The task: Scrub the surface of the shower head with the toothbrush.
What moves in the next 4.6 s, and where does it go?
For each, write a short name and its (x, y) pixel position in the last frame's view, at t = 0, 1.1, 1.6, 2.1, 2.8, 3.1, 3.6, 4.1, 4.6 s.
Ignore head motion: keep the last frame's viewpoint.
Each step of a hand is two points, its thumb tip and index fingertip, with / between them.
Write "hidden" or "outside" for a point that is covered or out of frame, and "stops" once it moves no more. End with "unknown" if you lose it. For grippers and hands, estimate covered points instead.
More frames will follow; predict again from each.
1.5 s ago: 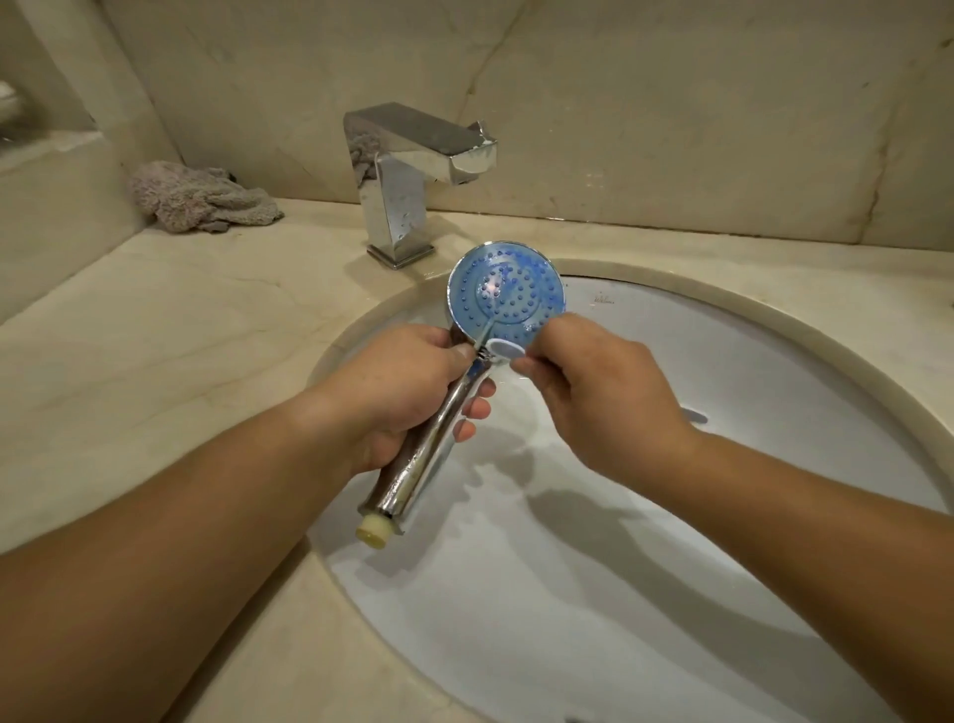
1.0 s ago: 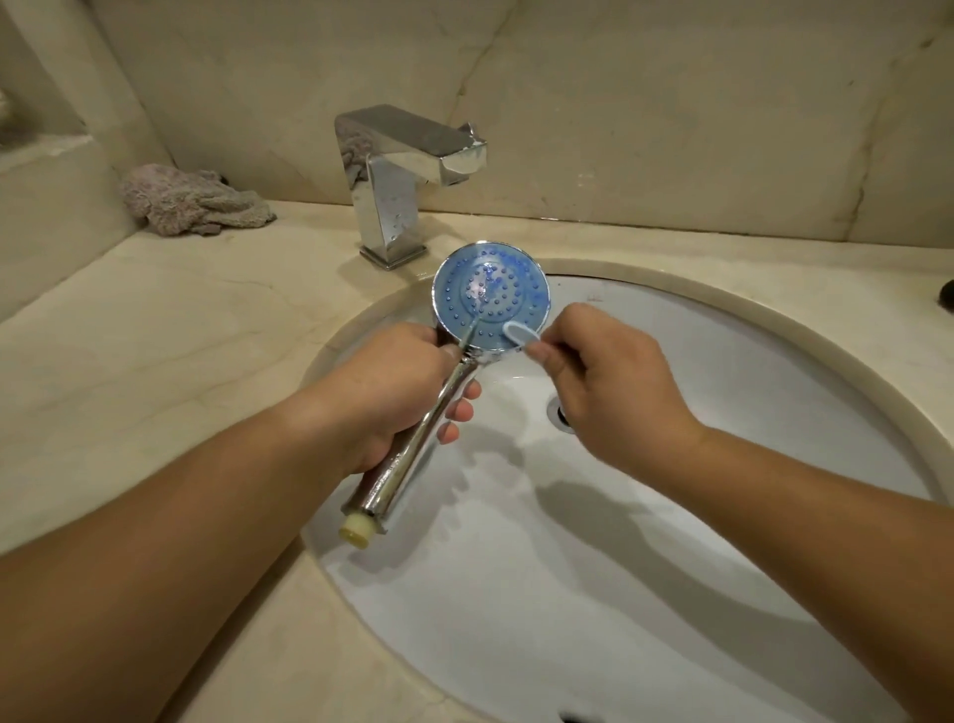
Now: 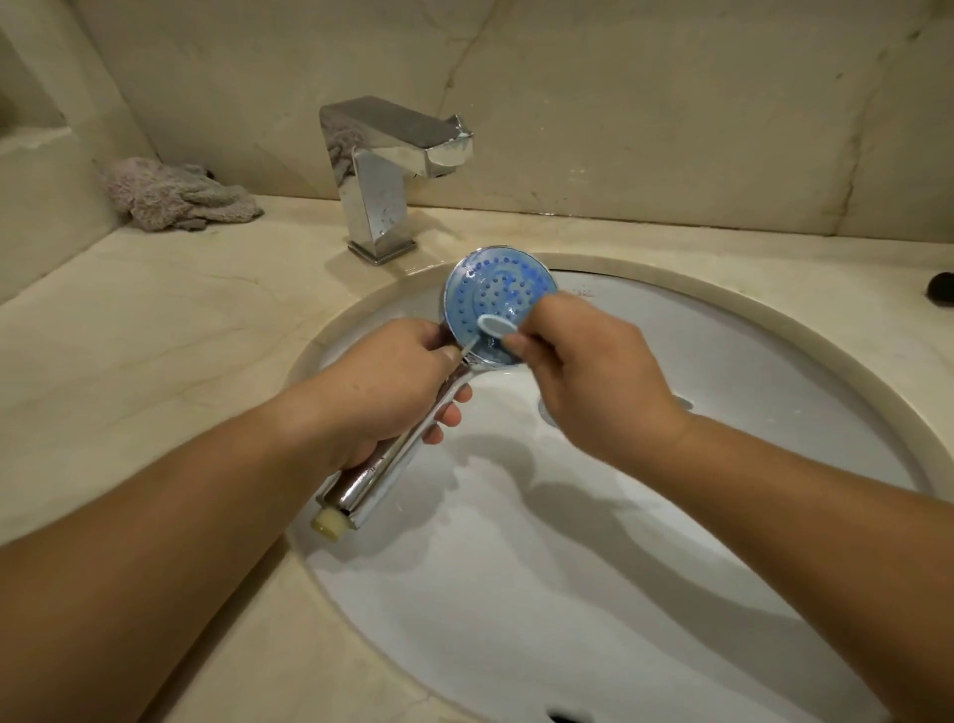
white toothbrush with blue bristles: (502, 328) (512, 284) (502, 309) (510, 326) (538, 323) (562, 260) (566, 281) (544, 268) (499, 321)
right hand: (514, 323)/(534, 338) (519, 280)/(549, 308) (512, 302)/(541, 324) (519, 317)/(543, 338) (553, 316)/(575, 332) (573, 264)/(591, 289) (580, 287)/(601, 306) (556, 271)/(581, 292) (518, 328)/(537, 336)

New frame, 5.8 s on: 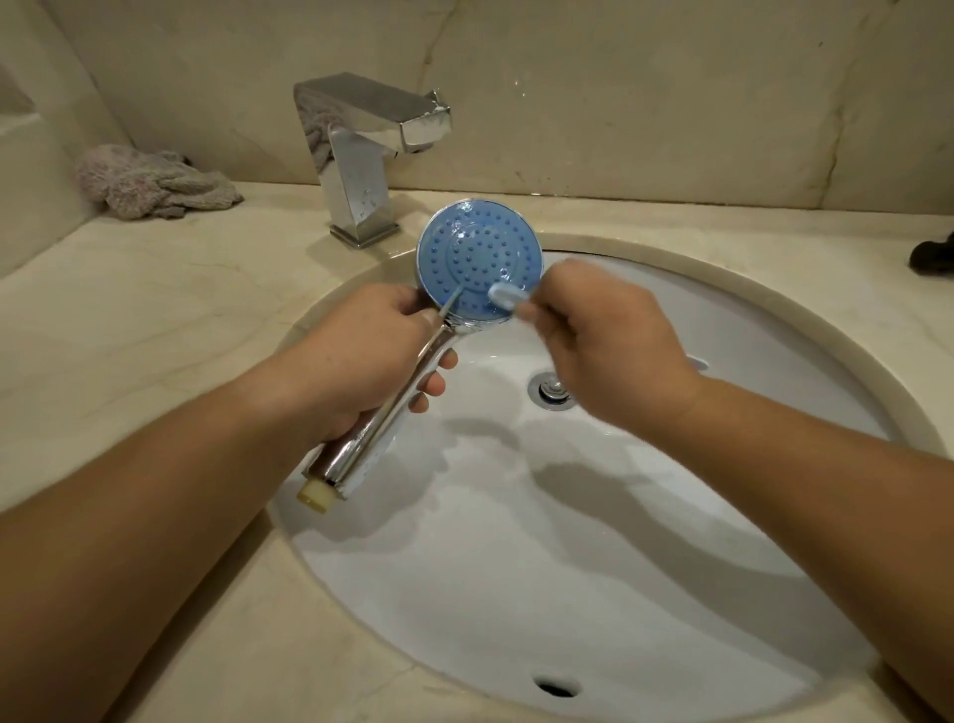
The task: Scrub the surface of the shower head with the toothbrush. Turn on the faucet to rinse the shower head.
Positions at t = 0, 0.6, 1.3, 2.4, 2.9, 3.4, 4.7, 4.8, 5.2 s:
chrome shower head with blue face: (443, 334) (448, 336) (473, 359) (447, 333) (445, 336) (430, 350) (435, 355) (439, 356) (441, 359)
white toothbrush with blue bristles: (511, 297) (546, 253) (499, 264) (501, 305) (544, 261) (537, 239) (469, 70) stops
left hand: (434, 308)/(466, 318) (439, 309)/(473, 313) (459, 327)/(484, 345) (438, 306)/(473, 313) (434, 308)/(465, 314) (425, 326)/(452, 344) (427, 332)/(451, 345) stops
right hand: (519, 288)/(548, 306) (558, 258)/(579, 280) (515, 266)/(536, 278) (517, 303)/(541, 316) (557, 262)/(581, 279) (524, 251)/(554, 274) (438, 88)/(448, 106) stops

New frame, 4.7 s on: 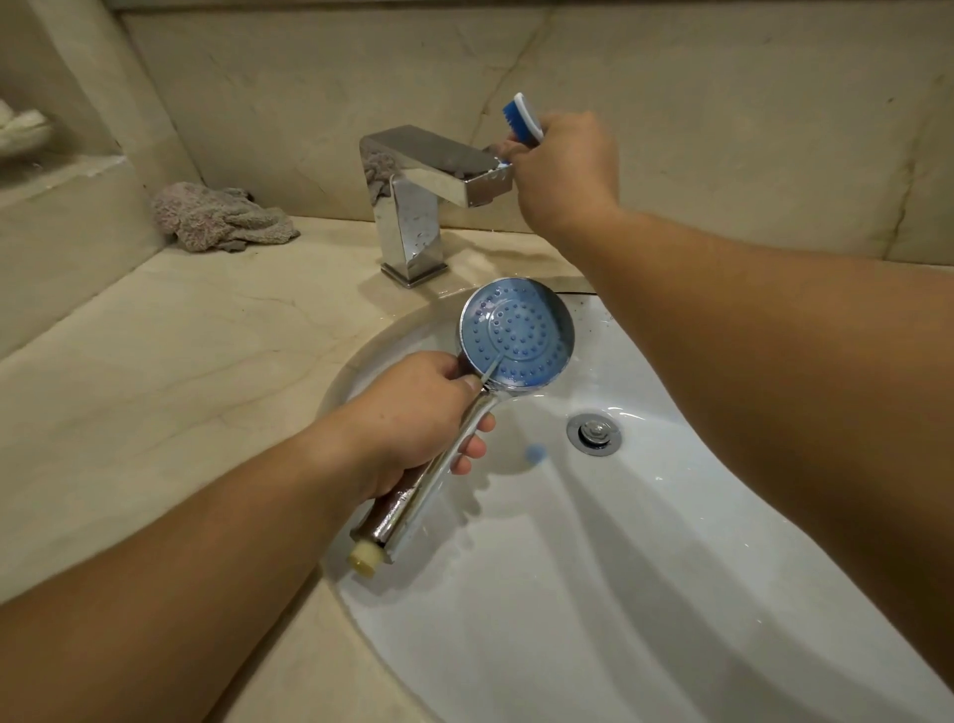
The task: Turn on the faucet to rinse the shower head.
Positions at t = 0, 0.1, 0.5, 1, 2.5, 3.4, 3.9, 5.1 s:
chrome shower head with blue face: (481, 400) (485, 401) (487, 404) (479, 402) (464, 379) stops
white toothbrush with blue bristles: (528, 124) (529, 124) (528, 122) (555, 142) (521, 307) (484, 335) (504, 307) (498, 329)
left hand: (474, 376)/(498, 390) (479, 378)/(503, 392) (479, 379)/(500, 392) (472, 378)/(495, 392) (454, 358)/(470, 379) (454, 356)/(463, 380) (460, 352)/(469, 375) (456, 351)/(469, 370)
right hand: (496, 140)/(505, 155) (497, 140)/(506, 154) (498, 139)/(507, 154) (540, 160)/(542, 172) (540, 317)/(544, 330) (511, 344)/(516, 352) (520, 316)/(526, 331) (524, 340)/(529, 349)

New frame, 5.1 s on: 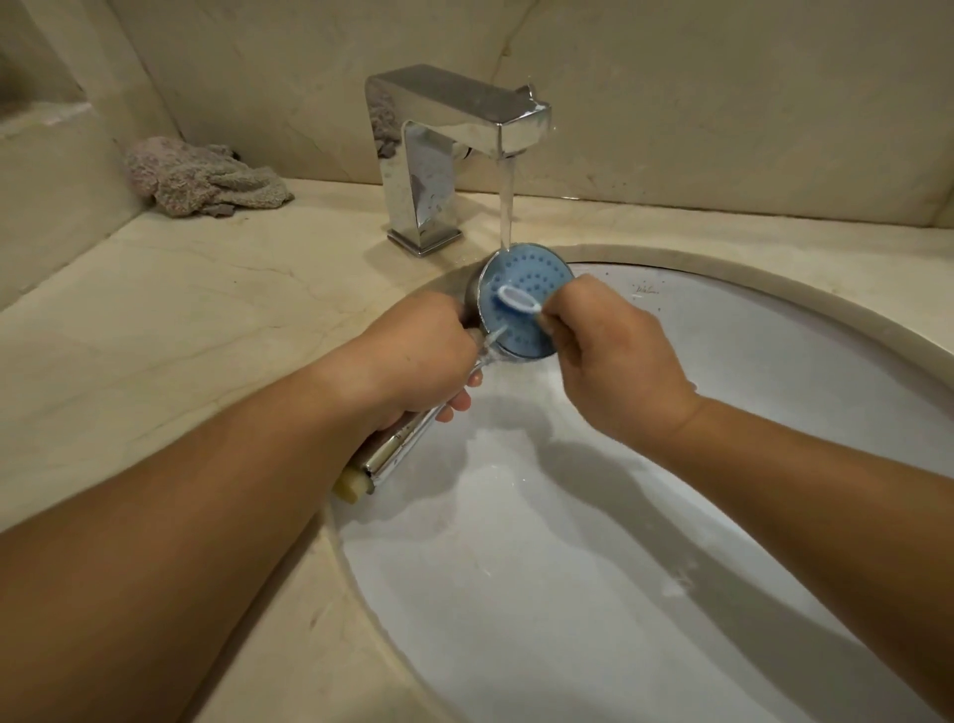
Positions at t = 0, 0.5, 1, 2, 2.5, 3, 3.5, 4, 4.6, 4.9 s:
chrome shower head with blue face: (484, 353) (476, 342) (476, 336) (476, 352) (472, 368) (474, 363) (478, 373) (495, 379) (489, 369) (486, 365)
white toothbrush with blue bristles: (523, 301) (545, 301) (560, 289) (535, 294) (530, 292) (516, 291) (507, 302) (532, 272) (512, 282) (511, 293)
left hand: (474, 326)/(489, 346) (462, 319)/(490, 325) (457, 319)/(485, 320) (460, 335)/(495, 337) (483, 370)/(506, 323) (476, 275)/(514, 315) (473, 281)/(510, 287) (483, 287)/(512, 287) (474, 283)/(503, 284) (472, 277)/(503, 279)
right hand: (552, 313)/(557, 323) (575, 314)/(572, 324) (591, 311)/(586, 321) (564, 314)/(562, 327) (550, 308)/(552, 321) (542, 306)/(545, 318) (534, 324)/(536, 328) (551, 291)/(557, 305) (536, 306)/(536, 314) (540, 322)/(536, 329)

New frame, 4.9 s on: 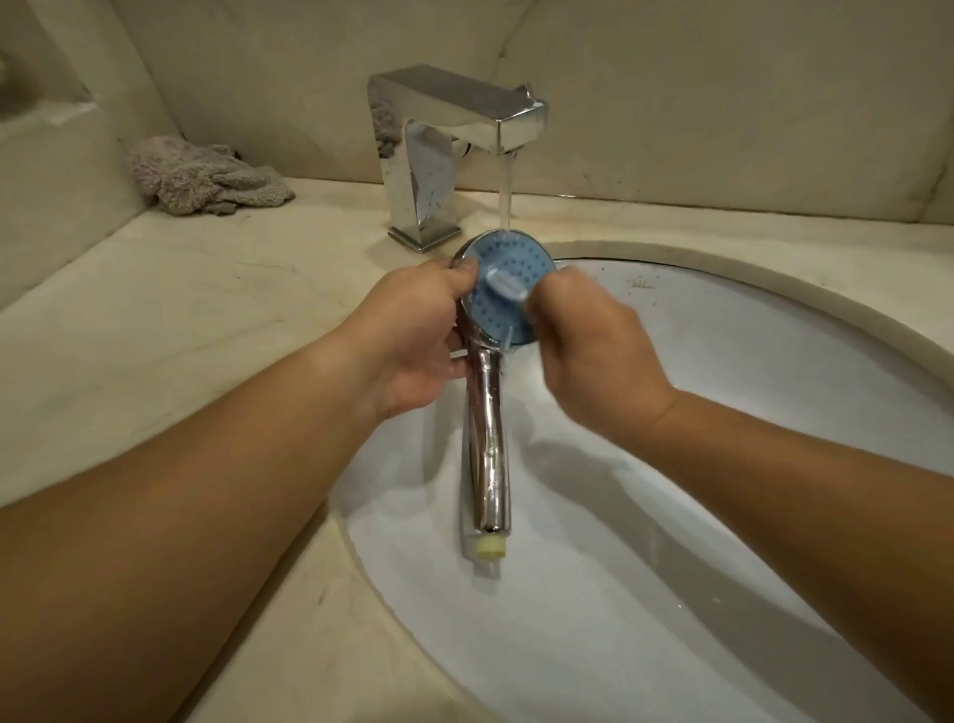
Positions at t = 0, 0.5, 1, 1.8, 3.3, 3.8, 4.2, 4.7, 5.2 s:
white toothbrush with blue bristles: (510, 286) (543, 261) (506, 275) (508, 314) (539, 228) (529, 239) (508, 284) (534, 255) (500, 281)
left hand: (472, 271)/(502, 273) (466, 264)/(494, 266) (454, 265)/(499, 270) (446, 257)/(489, 258) (476, 254)/(514, 262) (479, 255)/(519, 264) (471, 256)/(511, 268) (465, 253)/(506, 259) (462, 253)/(506, 261)
right hand: (538, 315)/(535, 321) (575, 285)/(569, 291) (542, 300)/(540, 304) (546, 333)/(539, 334) (571, 249)/(568, 251) (558, 259)/(558, 263) (553, 302)/(546, 299) (580, 279)/(572, 278) (547, 309)/(541, 305)

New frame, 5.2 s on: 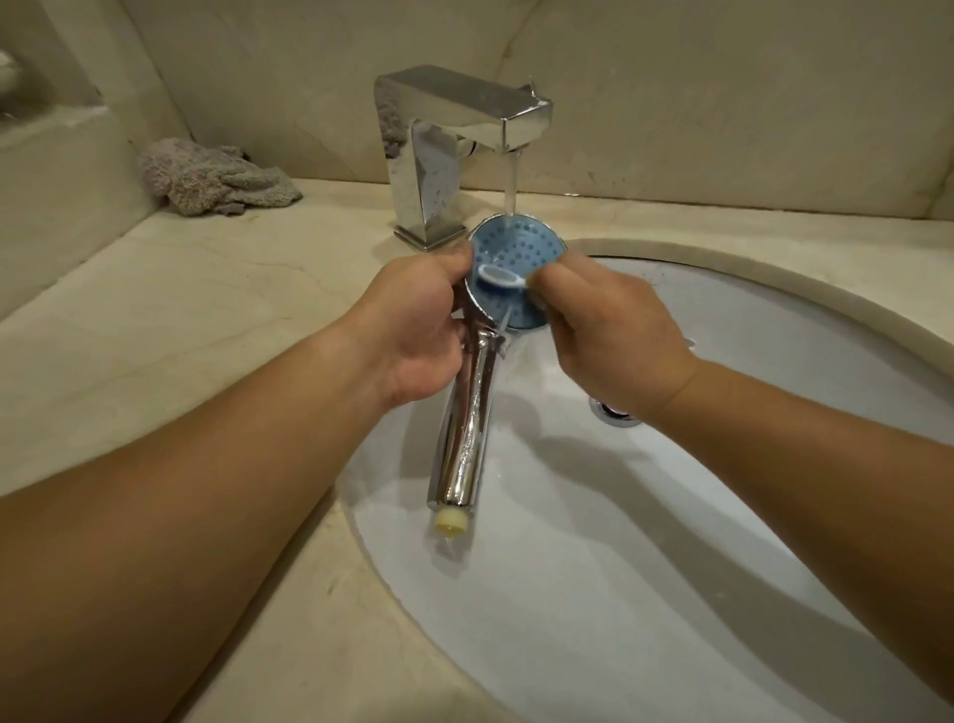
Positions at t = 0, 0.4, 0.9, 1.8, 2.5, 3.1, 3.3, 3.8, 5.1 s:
white toothbrush with blue bristles: (505, 279) (547, 228) (540, 241) (552, 244) (537, 270) (543, 250) (531, 247) (538, 234) (507, 271)
left hand: (468, 251)/(511, 259) (478, 250)/(520, 257) (473, 248)/(512, 253) (447, 245)/(491, 245) (452, 239)/(489, 241) (480, 251)/(507, 242) (482, 246)/(507, 235) (491, 251)/(535, 254) (490, 249)/(533, 267)
right hand: (552, 306)/(547, 302) (585, 259)/(580, 260) (581, 268)/(576, 269) (593, 272)/(586, 273) (580, 292)/(573, 294) (576, 274)/(572, 281) (564, 273)/(564, 278) (567, 261)/(568, 262) (550, 291)/(546, 290)

